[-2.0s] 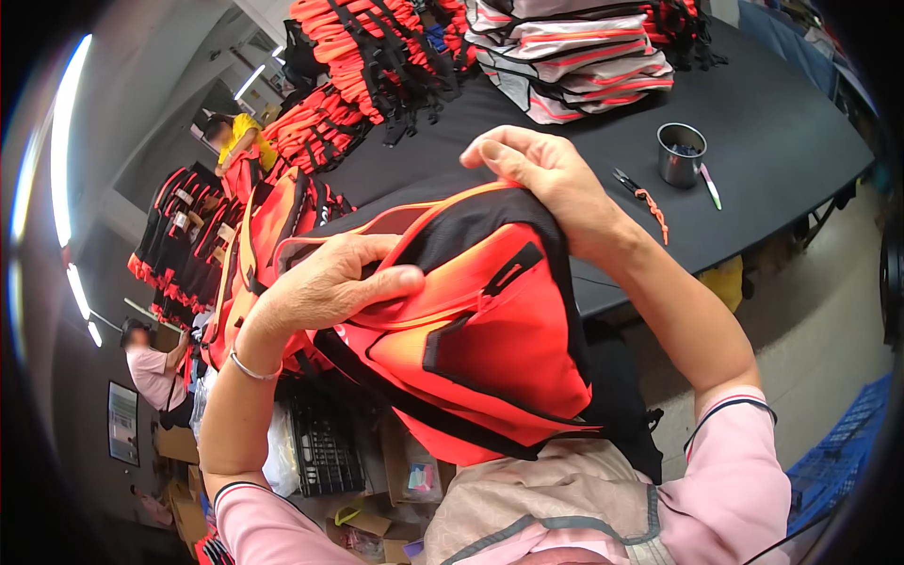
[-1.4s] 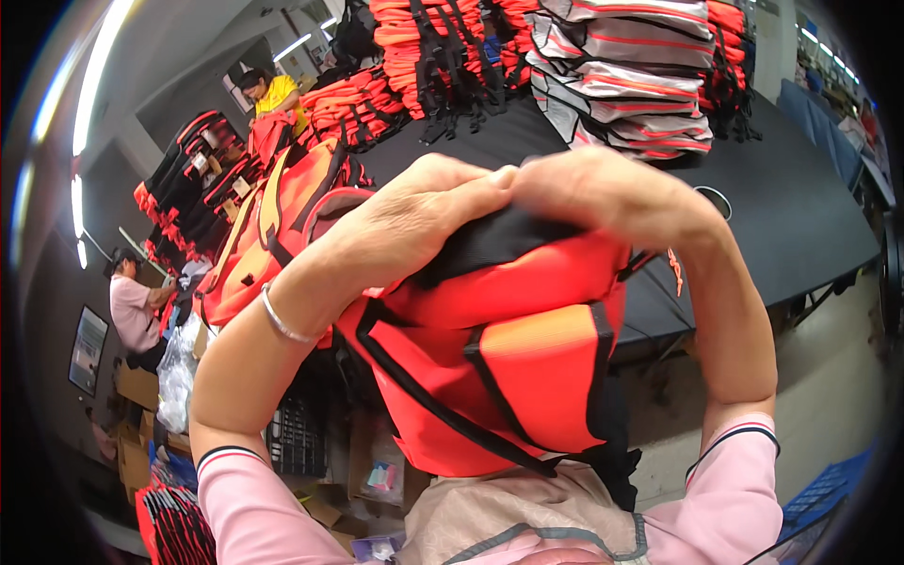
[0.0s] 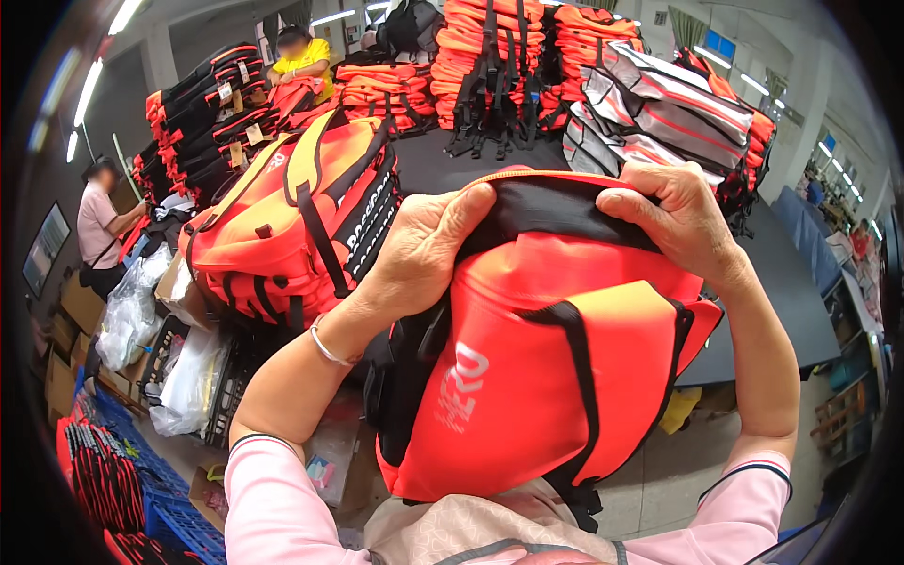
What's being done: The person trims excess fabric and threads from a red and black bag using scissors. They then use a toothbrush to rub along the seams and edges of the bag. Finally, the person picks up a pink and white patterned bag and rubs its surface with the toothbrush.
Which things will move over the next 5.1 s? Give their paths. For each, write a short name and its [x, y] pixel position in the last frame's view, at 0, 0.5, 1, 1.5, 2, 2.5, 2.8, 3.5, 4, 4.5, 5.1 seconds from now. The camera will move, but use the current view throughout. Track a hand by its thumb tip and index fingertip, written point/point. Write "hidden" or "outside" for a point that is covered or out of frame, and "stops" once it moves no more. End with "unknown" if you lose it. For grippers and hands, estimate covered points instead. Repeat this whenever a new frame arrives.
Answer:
neon red and black HERO backpack: [530, 339] [514, 346] [496, 359] [483, 360] [483, 371] [481, 367] [487, 345] [489, 329] [506, 310] [513, 371] [509, 369]
left hand: [480, 183]/[518, 205] [464, 142]/[519, 179] [504, 239]/[518, 242] [423, 185]/[469, 210] [412, 232]/[433, 252] [437, 239]/[444, 257] [388, 263]/[386, 259] [280, 274]/[280, 244] [397, 134]/[389, 124] [413, 355]/[395, 319] [538, 324]/[582, 305]
right hand: [598, 201]/[637, 211] [502, 155]/[535, 184] [447, 163]/[493, 183] [442, 221]/[457, 190] [452, 244]/[467, 228] [460, 224]/[504, 235] [548, 240]/[540, 207] [623, 256]/[605, 245] [637, 163]/[631, 186] [600, 358]/[622, 319] [590, 352]/[580, 320]

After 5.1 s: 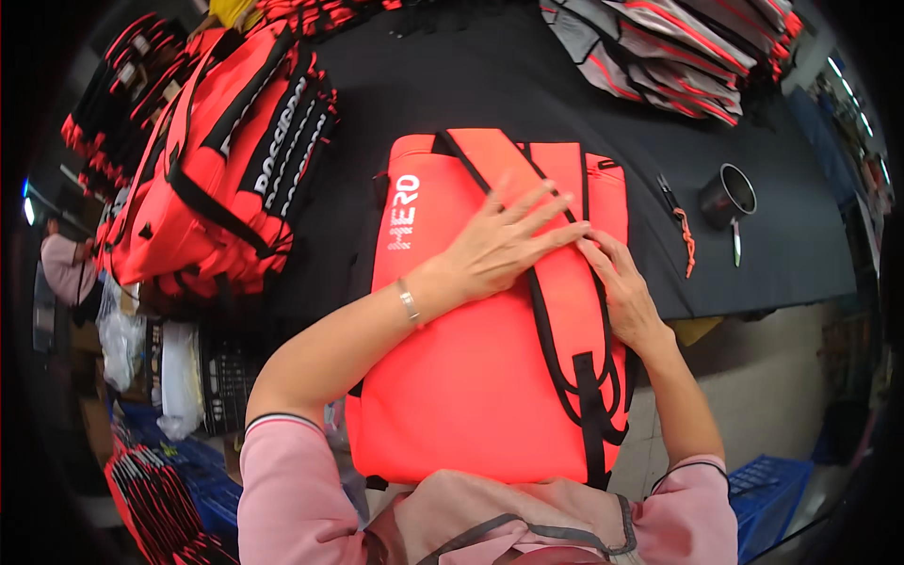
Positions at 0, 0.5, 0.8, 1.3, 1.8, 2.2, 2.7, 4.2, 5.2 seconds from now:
neon red and black HERO backpack: [487, 311] [484, 308] [490, 304] [504, 301] [499, 294] [496, 300] [492, 302] [487, 301] [486, 296]
black thread snips with orange cord: [671, 198] [671, 198] [671, 198] [671, 198] [655, 191] [642, 156] [591, 170] [575, 172] [514, 194]
left hand: [522, 242]/[581, 217] [534, 244]/[572, 228] [546, 81]/[549, 58] [463, 108]/[449, 87] [554, 227]/[548, 169] [558, 240]/[532, 199] [560, 240]/[529, 198] [479, 206]/[468, 197] [481, 199]/[478, 203]
right hand: [596, 278]/[580, 238] [580, 283]/[583, 232] [563, 275]/[578, 228] [545, 286]/[548, 247] [656, 196]/[662, 185] [640, 162]/[642, 151] [597, 174]/[600, 166] [555, 195]/[571, 163] [517, 197]/[525, 185]

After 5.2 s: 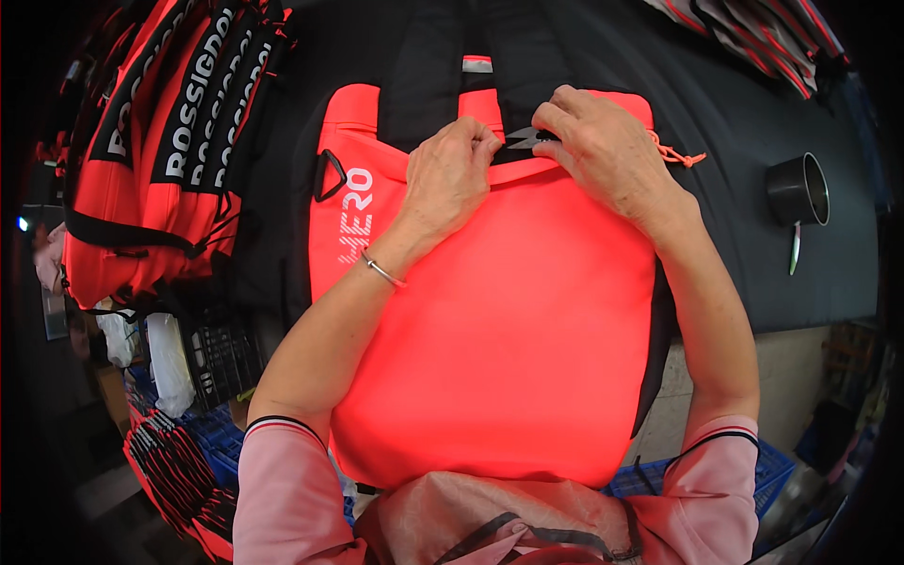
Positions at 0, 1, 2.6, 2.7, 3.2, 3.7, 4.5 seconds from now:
black thread snips with orange cord: [537, 138] [594, 78] [573, 114] [572, 114] [558, 112] [565, 112] [554, 113]
left hand: [488, 141]/[483, 145] [509, 142]/[500, 132] [507, 108]/[507, 102] stops
right hand: [542, 144]/[555, 128] [560, 81]/[581, 73] [565, 122]/[588, 110] [563, 124]/[585, 110] [558, 125]/[573, 110] [560, 124]/[580, 112] [548, 126]/[566, 110]

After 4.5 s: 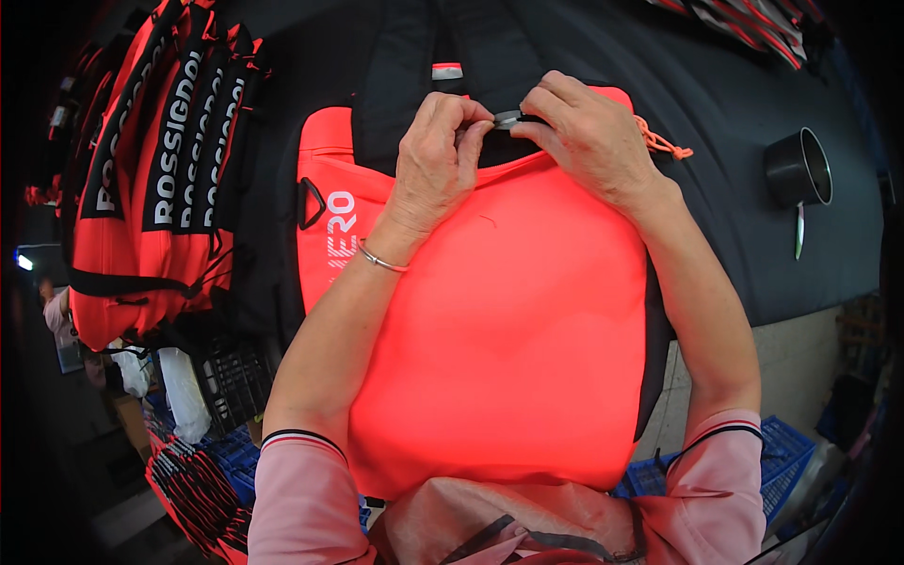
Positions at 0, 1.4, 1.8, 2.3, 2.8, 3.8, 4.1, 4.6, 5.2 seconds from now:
neon red and black HERO backpack: [483, 290] [457, 294] [455, 298] [467, 296] [473, 305] [479, 342] [493, 394] [489, 438] [491, 369]
black thread snips with orange cord: [523, 120] [563, 130] [567, 127] [526, 24] [543, 27] [575, 231] [759, 214] [696, 379] [617, 414]
left hand: [479, 121]/[478, 119] [390, 214]/[369, 206] [391, 211]/[371, 217] [391, 194]/[385, 173] [431, 256]/[427, 235] outside [558, 260]/[565, 195] [560, 431]/[572, 398] [533, 411]/[537, 401]
right hand: [522, 132]/[539, 114] [547, 133]/[553, 101] [562, 129]/[558, 98] [512, 34]/[536, 18] [520, 47]/[540, 32] [541, 210]/[544, 164] [724, 192]/[701, 179] [635, 400]/[629, 381] [620, 427]/[616, 396]

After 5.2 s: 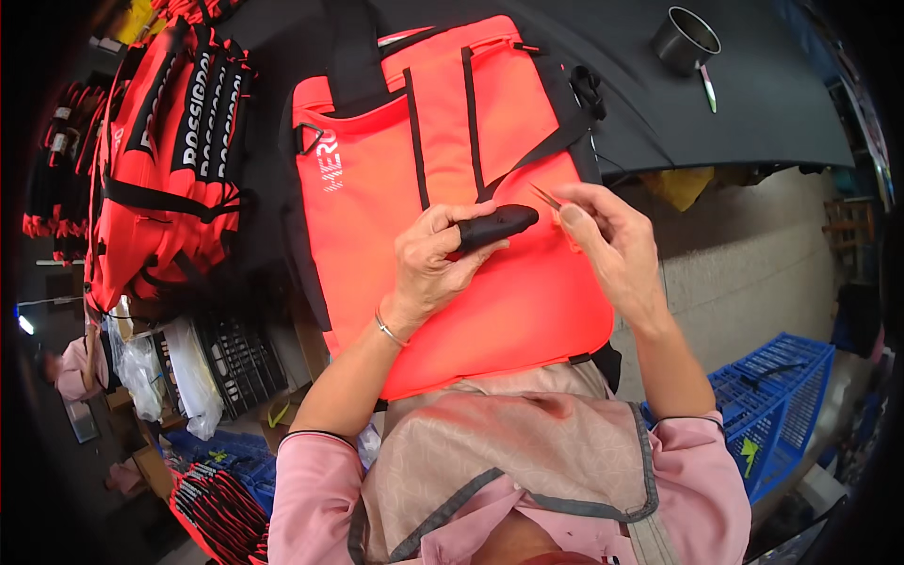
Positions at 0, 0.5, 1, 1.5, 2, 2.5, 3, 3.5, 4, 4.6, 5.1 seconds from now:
neon red and black HERO backpack: [449, 205] [443, 204] [446, 207] [446, 205] [450, 241] [449, 236] [438, 230] [439, 223] stops
black thread snips with orange cord: [559, 208] [541, 234] [546, 238] [546, 244] [630, 266] [565, 288] [547, 263] [520, 227] [526, 257] [521, 258] [531, 251]
left hand: [497, 245]/[494, 224] [494, 248]/[496, 233] [497, 253]/[495, 246] [495, 263]/[506, 246] [449, 312]/[465, 298] [480, 288]/[450, 249] [513, 318]/[507, 281] [495, 306]/[484, 284] [492, 287]/[490, 270] stops
right hand: [563, 209]/[557, 200] [535, 242]/[549, 228] [540, 244]/[551, 237] [548, 247]/[555, 239] [600, 273]/[602, 266] [542, 299]/[553, 282] [512, 272]/[520, 261] [498, 236]/[509, 236] [518, 267]/[534, 248] stops

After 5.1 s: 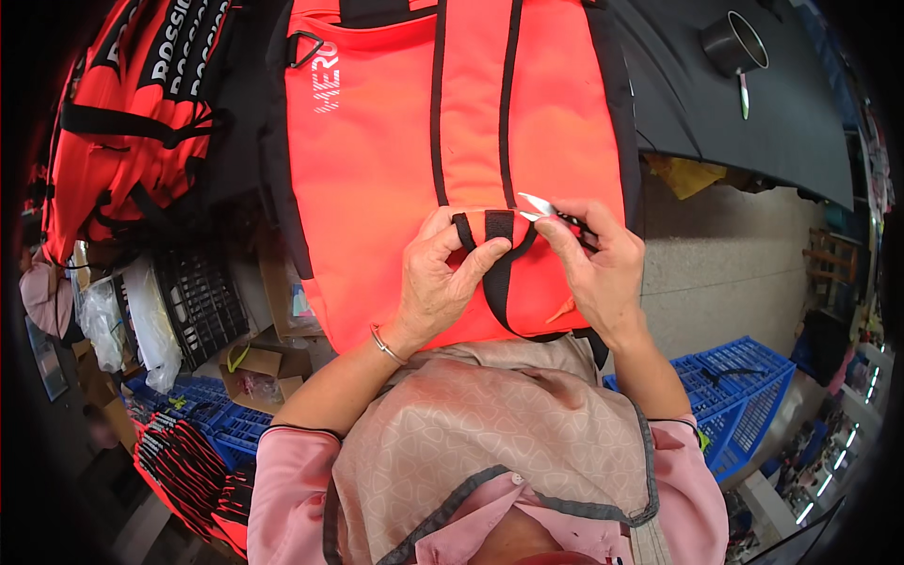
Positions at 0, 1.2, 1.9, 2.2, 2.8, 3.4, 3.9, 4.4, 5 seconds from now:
black thread snips with orange cord: [557, 216] [550, 224] [553, 228] [551, 228] [550, 225] [546, 227] [580, 225] [556, 231] [552, 229]
right hand: [541, 224]/[555, 211] [533, 232]/[548, 219] [538, 238]/[559, 222] [537, 237]/[559, 224] [537, 230]/[549, 217] [526, 237]/[526, 206] [558, 235]/[565, 210] [544, 241]/[563, 226] [539, 239]/[559, 224]

